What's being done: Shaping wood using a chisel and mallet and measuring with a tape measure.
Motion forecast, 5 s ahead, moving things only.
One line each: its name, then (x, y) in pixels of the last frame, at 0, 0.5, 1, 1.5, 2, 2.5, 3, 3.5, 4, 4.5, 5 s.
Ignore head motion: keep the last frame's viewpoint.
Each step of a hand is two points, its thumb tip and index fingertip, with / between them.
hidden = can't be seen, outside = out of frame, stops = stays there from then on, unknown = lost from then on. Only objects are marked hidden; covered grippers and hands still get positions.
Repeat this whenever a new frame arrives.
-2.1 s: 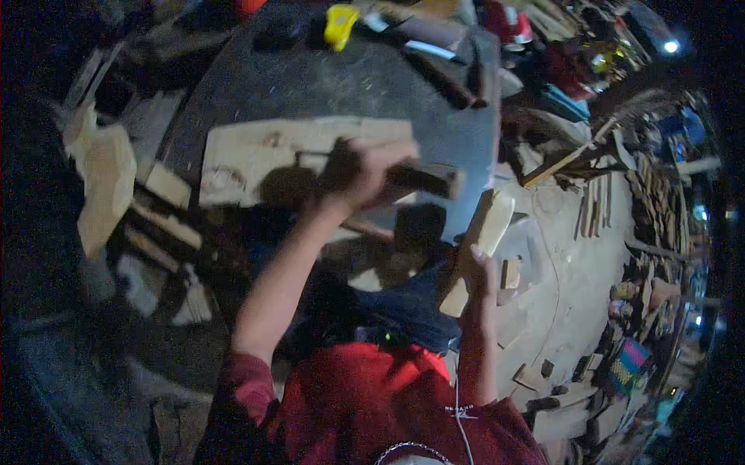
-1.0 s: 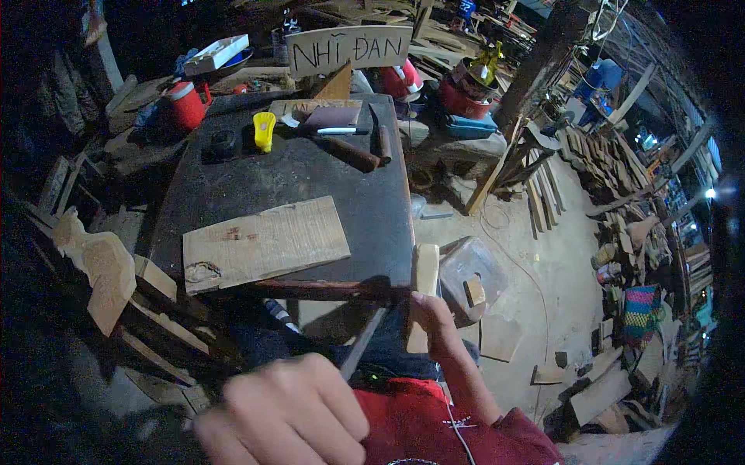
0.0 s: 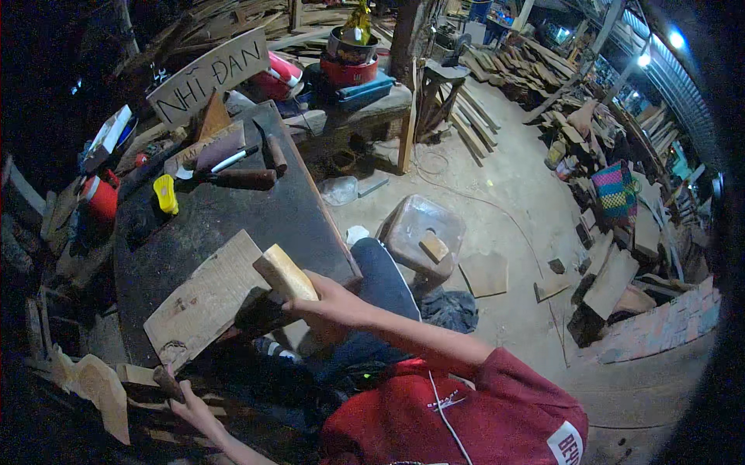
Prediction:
wooden-handled chisel: (170, 384) (166, 388) (179, 365) (250, 334) (346, 255) (338, 242) (344, 243) (350, 245) (350, 240) (347, 236) (346, 233)
pale wooden block mallet: (296, 288) (295, 286) (358, 248) (395, 254) (428, 250) (434, 251) (447, 251) (455, 268) (466, 270) (451, 271) (446, 274)
flat wooden board with a knot: (212, 296) (214, 295) (252, 266) stops
left hand: (183, 380)/(169, 382) (179, 382)/(174, 390) (196, 358)/(193, 351) (254, 320)/(228, 319) (360, 254)/(355, 250) (383, 254)/(369, 224) (373, 242)/(375, 233) (376, 247)/(372, 241) (374, 242)/(373, 238) (370, 242)/(368, 238) (371, 240)/(364, 236)
right hand: (289, 305)/(285, 280) (290, 305)/(283, 285) (348, 257)/(342, 250) (386, 256)/(386, 257) (424, 244)/(418, 254) (433, 248)/(424, 254) (452, 248)/(435, 258) (449, 280)/(455, 265) (455, 290)/(457, 269) (439, 284)/(439, 271) (449, 275)/(441, 271)

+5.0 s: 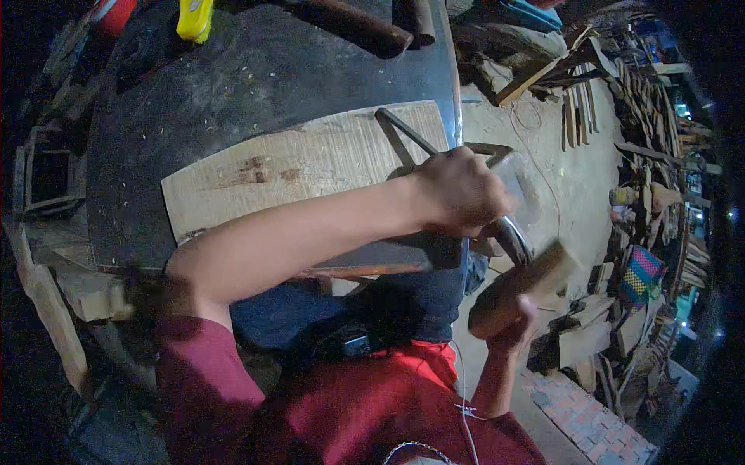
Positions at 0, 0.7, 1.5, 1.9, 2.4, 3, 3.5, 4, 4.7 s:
wooden-handled chisel: (461, 180) (472, 213) (484, 183) (490, 177) (494, 176) (495, 169) (496, 166) (500, 180) (499, 171)
pale wooden block mallet: (523, 289) (523, 279) (536, 292) (565, 286) (553, 283) (551, 278) (554, 270) (577, 281) (565, 273)
left hand: (488, 213)/(482, 203) (489, 239)/(509, 225) (508, 232)/(519, 206) (515, 215)/(532, 194) (522, 215)/(533, 193) (521, 204)/(538, 182) (507, 195)/(533, 172) (509, 202)/(539, 186) (511, 200)/(539, 179)
right hand: (528, 300)/(516, 277) (515, 286)/(513, 269) (533, 301)/(530, 273) (572, 298)/(559, 266) (548, 297)/(547, 263) (539, 298)/(553, 267) (540, 283)/(553, 252) (573, 296)/(577, 260) (546, 287)/(553, 249)

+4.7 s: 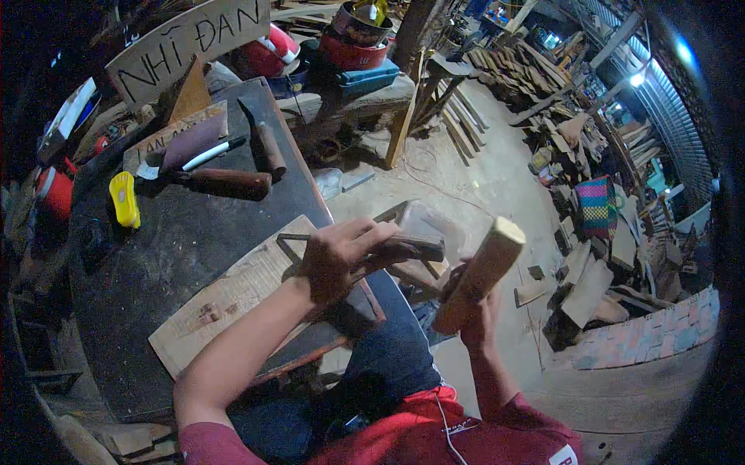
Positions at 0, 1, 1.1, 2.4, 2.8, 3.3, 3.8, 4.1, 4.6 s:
wooden-handled chisel: (365, 244) (364, 248) (365, 247) (361, 238) (367, 247) (364, 244) (366, 241) (363, 236) (353, 235)
pale wooden block mallet: (480, 274) (477, 273) (479, 274) (468, 274) (474, 271) (469, 277) (462, 280) (476, 273) (459, 284)
left hand: (388, 257)/(396, 231) (387, 264)/(396, 235) (386, 263)/(396, 233) (397, 260)/(404, 225) (405, 263)/(405, 240) (398, 261)/(408, 234) (396, 256)/(404, 225) (398, 251)/(400, 223) (394, 245)/(389, 214)
right hand: (464, 297)/(462, 264) (472, 293)/(473, 253) (473, 293)/(472, 254) (483, 276)/(478, 255) (471, 273)/(464, 258) (478, 273)/(465, 265) (476, 270)/(460, 268) (470, 277)/(460, 260) (456, 283)/(450, 275)

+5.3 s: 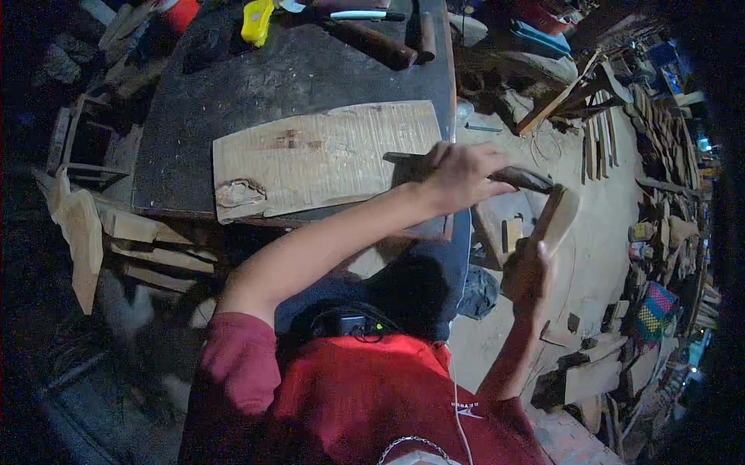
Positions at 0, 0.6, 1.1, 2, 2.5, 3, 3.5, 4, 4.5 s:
wooden-handled chisel: (471, 170) (474, 158) (470, 157) (465, 155) (459, 153) (456, 155) (450, 153) (449, 149) (474, 299)
pale wooden block mallet: (542, 239) (571, 217) (586, 233) (584, 231) (569, 213) (541, 200) (532, 214) (556, 217) (536, 237)
left hand: (513, 192)/(513, 167) (514, 180)/(518, 147) (514, 181)/(522, 146) (507, 177)/(507, 149) (502, 174)/(501, 147) (504, 175)/(502, 147) (499, 171)/(497, 146) (496, 170)/(497, 143) (483, 326)/(497, 306)
right hand: (545, 243)/(537, 233) (583, 227)/(569, 210) (573, 238)/(563, 220) (583, 228)/(567, 210) (572, 218)/(556, 202) (540, 213)/(546, 197) (554, 210)/(533, 198) (561, 212)/(544, 199) (544, 240)/(529, 225)

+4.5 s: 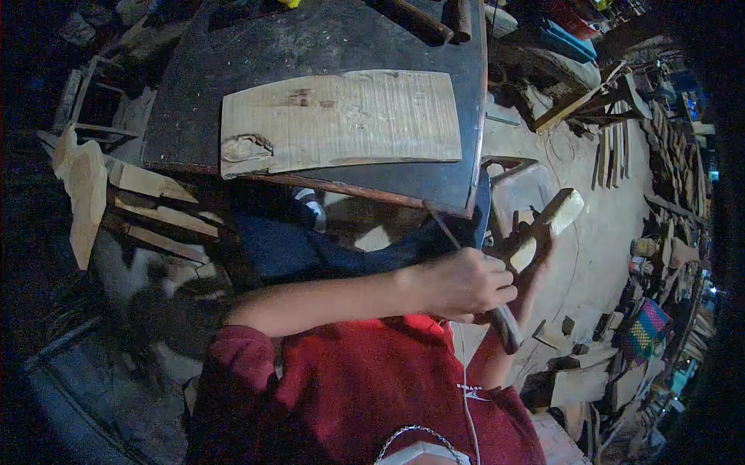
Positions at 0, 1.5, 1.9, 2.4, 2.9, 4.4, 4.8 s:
wooden-handled chisel: (477, 282) (433, 147) (365, 89) (268, 49) (276, 43) stops
pale wooden block mallet: (544, 229) (512, 239) (489, 210) (386, 68) (370, 50) stops
black and blue tape measure: (239, 7) (239, 7) (239, 7) (239, 7) (242, 15) (373, 153) (514, 148)
left hand: (483, 312)/(500, 292) (455, 155)/(449, 144) (404, 106)/(393, 76) (294, 46)/(287, 30) (255, 17)/(238, 8) (331, 155)/(321, 157) (215, 139)/(225, 149)
right hand: (552, 233)/(538, 216) (509, 243)/(505, 219) (477, 219)/(502, 194) (415, 90)/(406, 45) (394, 72)/(382, 30) (378, 190)/(387, 123) (519, 173)/(539, 127)

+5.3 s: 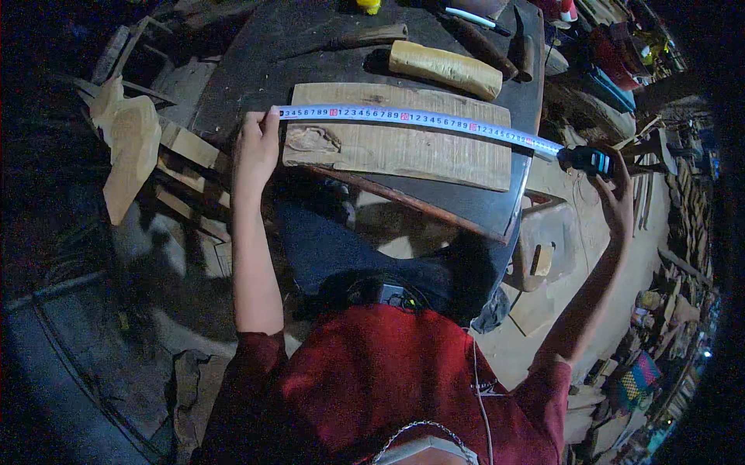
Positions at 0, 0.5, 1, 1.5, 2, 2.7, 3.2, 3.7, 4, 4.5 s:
black and blue tape measure: (588, 160) (581, 157) (577, 156) (574, 160) (569, 155) (573, 159) stops
left hand: (275, 108)/(266, 118) (289, 113)/(276, 115) (285, 112)/(272, 115) (282, 119)/(274, 120) (287, 119)/(280, 118) (283, 116)/(274, 116) (292, 119)/(276, 115) (299, 120)/(278, 115) (298, 122)/(277, 117) (305, 122)/(283, 117)
right hand: (600, 175)/(609, 150) (585, 172)/(599, 142) (582, 172)/(597, 143) (576, 179)/(587, 143) (577, 172)/(583, 146) (572, 175)/(580, 141) (570, 178)/(581, 141) (571, 177)/(582, 140) stops

